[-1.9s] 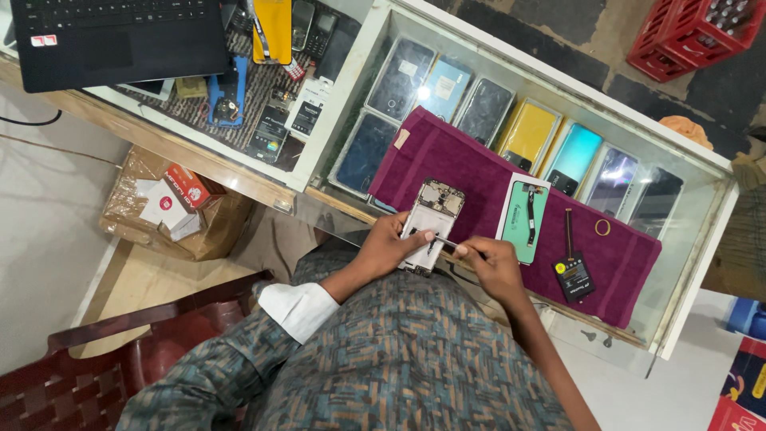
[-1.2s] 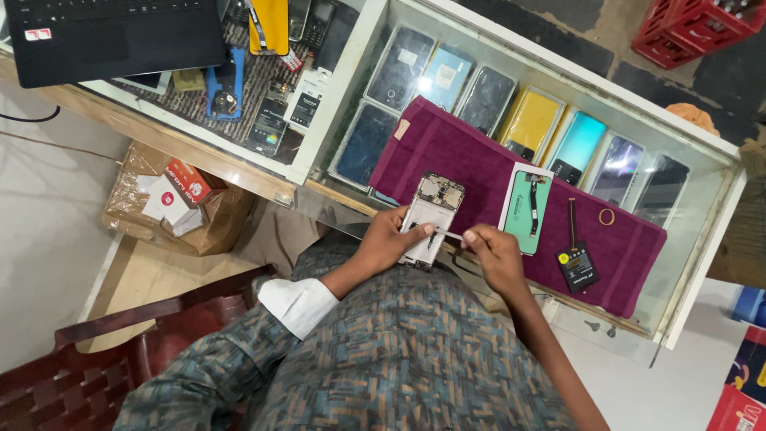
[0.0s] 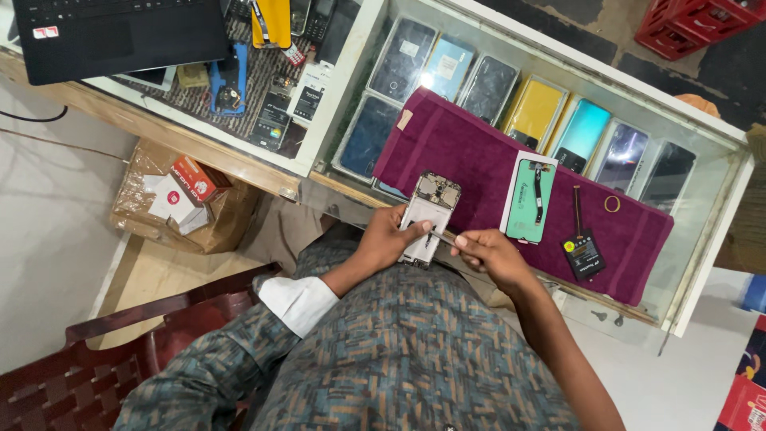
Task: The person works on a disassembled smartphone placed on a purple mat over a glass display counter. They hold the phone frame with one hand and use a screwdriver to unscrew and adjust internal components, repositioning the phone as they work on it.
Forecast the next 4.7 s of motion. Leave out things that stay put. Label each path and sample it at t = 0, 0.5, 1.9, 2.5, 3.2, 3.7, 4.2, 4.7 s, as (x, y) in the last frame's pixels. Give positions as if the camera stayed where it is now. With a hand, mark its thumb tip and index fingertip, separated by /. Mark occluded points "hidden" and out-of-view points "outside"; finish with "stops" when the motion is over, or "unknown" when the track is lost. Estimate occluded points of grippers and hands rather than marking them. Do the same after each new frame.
right hand: (450, 235)/(447, 252) (450, 242)/(446, 255) (455, 228)/(447, 240) (465, 235)/(462, 235) (460, 232)/(457, 234) (452, 236)/(454, 229) (458, 223)/(457, 220) (459, 228)/(454, 236)

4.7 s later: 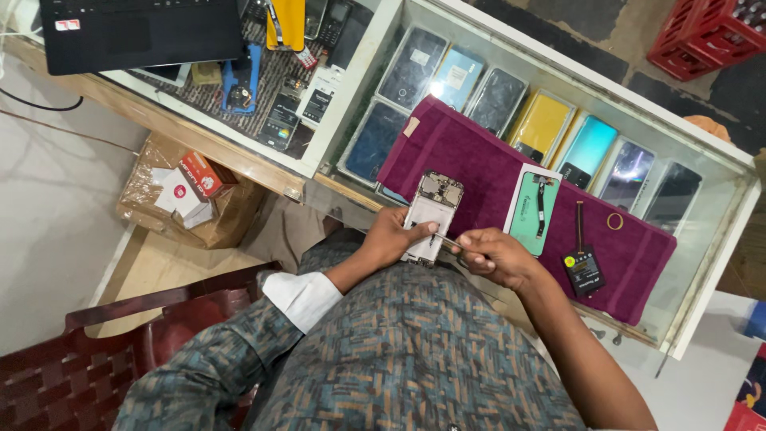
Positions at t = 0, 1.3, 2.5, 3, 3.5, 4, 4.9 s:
disassembled white smartphone frame: (430, 217) (435, 215) (445, 215) (436, 222) (390, 203) (372, 207) (399, 203)
thin metal screwdriver: (455, 244) (456, 245) (469, 243) (469, 242) (422, 235) (402, 233) (433, 222)
left hand: (435, 227)/(433, 225) (440, 226)/(438, 222) (453, 224)/(452, 217) (445, 228)/(444, 224) (399, 211)/(400, 203) (378, 217)/(378, 212) (408, 213)/(408, 205)
right hand: (460, 237)/(455, 244) (459, 236)/(459, 251) (473, 238)/(468, 253) (479, 248)/(480, 239) (419, 250)/(431, 233) (403, 224)/(399, 242) (442, 229)/(441, 222)

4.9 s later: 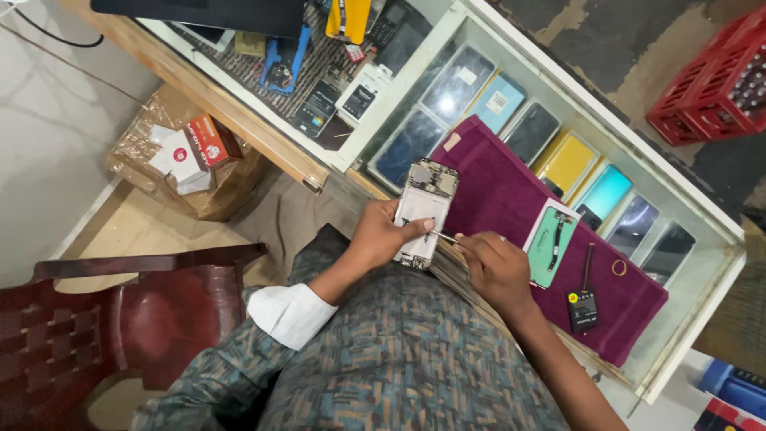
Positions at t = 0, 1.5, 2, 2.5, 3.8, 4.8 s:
disassembled white smartphone frame: (423, 213) (416, 224) (415, 223) (418, 226) (425, 241) (420, 236)
thin metal screwdriver: (454, 238) (446, 252) (442, 252) (446, 252) (438, 263) (446, 266)
left hand: (430, 224)/(429, 217) (421, 240)/(421, 229) (422, 237)/(421, 230) (421, 232)/(425, 227) (420, 232)/(425, 256) (422, 241)/(428, 242)
right hand: (461, 246)/(462, 240) (448, 246)/(440, 259) (445, 258)/(443, 254) (442, 259)/(456, 239) (448, 259)/(444, 279) (444, 281)/(457, 268)

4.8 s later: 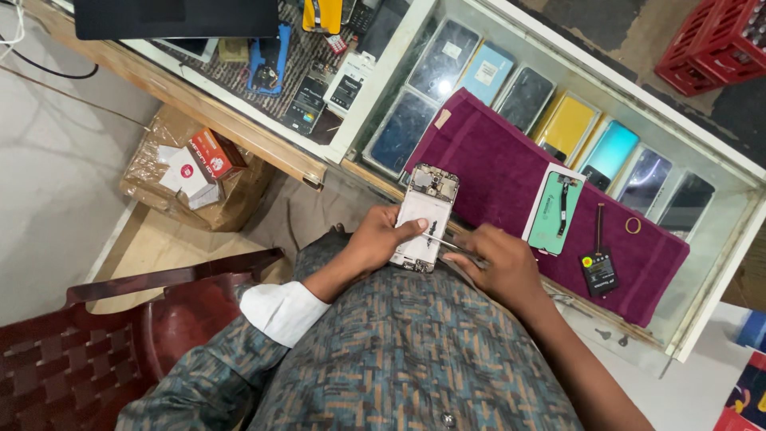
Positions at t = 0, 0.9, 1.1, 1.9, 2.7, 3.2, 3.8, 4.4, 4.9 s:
disassembled white smartphone frame: (424, 218) (427, 224) (418, 227) (413, 229) (442, 227) (433, 224) stops
thin metal screwdriver: (451, 244) (449, 251) (442, 255) (433, 262) (456, 255) (453, 252) (451, 258) stops
left hand: (426, 223)/(432, 223) (425, 233)/(430, 242) (419, 234)/(423, 235) (410, 233)/(416, 238) (429, 222)/(438, 245) (429, 227)/(435, 235) (429, 235)/(434, 238) stops
right hand: (451, 259)/(463, 245) (451, 252)/(448, 263) (444, 248)/(441, 270) (439, 277)/(446, 271) (467, 258)/(463, 267) (459, 263)/(465, 256) (453, 268)/(459, 259) stops

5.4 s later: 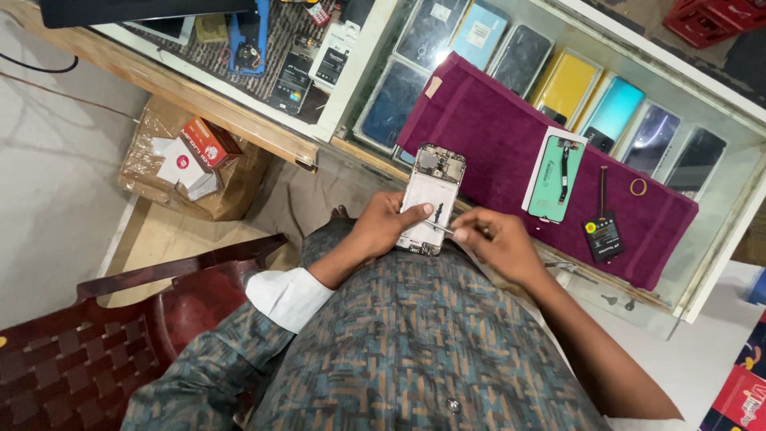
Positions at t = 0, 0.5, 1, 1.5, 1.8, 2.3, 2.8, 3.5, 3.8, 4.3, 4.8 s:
right hand: (456, 233)/(456, 236) (455, 232)/(453, 243) (458, 230)/(460, 243) (457, 234)/(459, 229) (457, 229)/(452, 237) (449, 227)/(442, 238) (451, 228)/(447, 237) (455, 234)/(449, 247) (449, 253)/(455, 232) (449, 241)/(456, 222) (454, 227)/(459, 246)

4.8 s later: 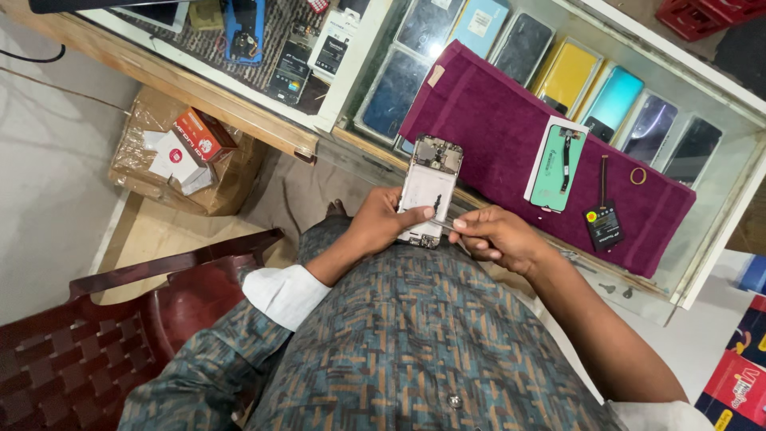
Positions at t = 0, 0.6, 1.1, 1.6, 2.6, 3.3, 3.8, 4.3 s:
disassembled white smartphone frame: (429, 192) (426, 191) (423, 191) (423, 191) (427, 188) (421, 187) (431, 182) (429, 174)
thin metal screwdriver: (452, 226) (454, 223) (447, 218) (446, 221) (451, 224) (450, 218) (449, 220) (500, 198)
left hand: (431, 212)/(432, 206) (429, 206)/(431, 205) (421, 192)/(427, 206) (423, 201)/(427, 204) (429, 210)/(431, 204) (427, 202)/(429, 200) (424, 190)/(432, 206) (402, 171)/(424, 195)
right hand: (455, 218)/(460, 237) (454, 222)/(454, 229) (454, 223)/(450, 217) (455, 232)/(455, 223) (453, 221)/(449, 228) (452, 222)/(452, 220) (456, 214)/(458, 236) (509, 203)/(496, 188)

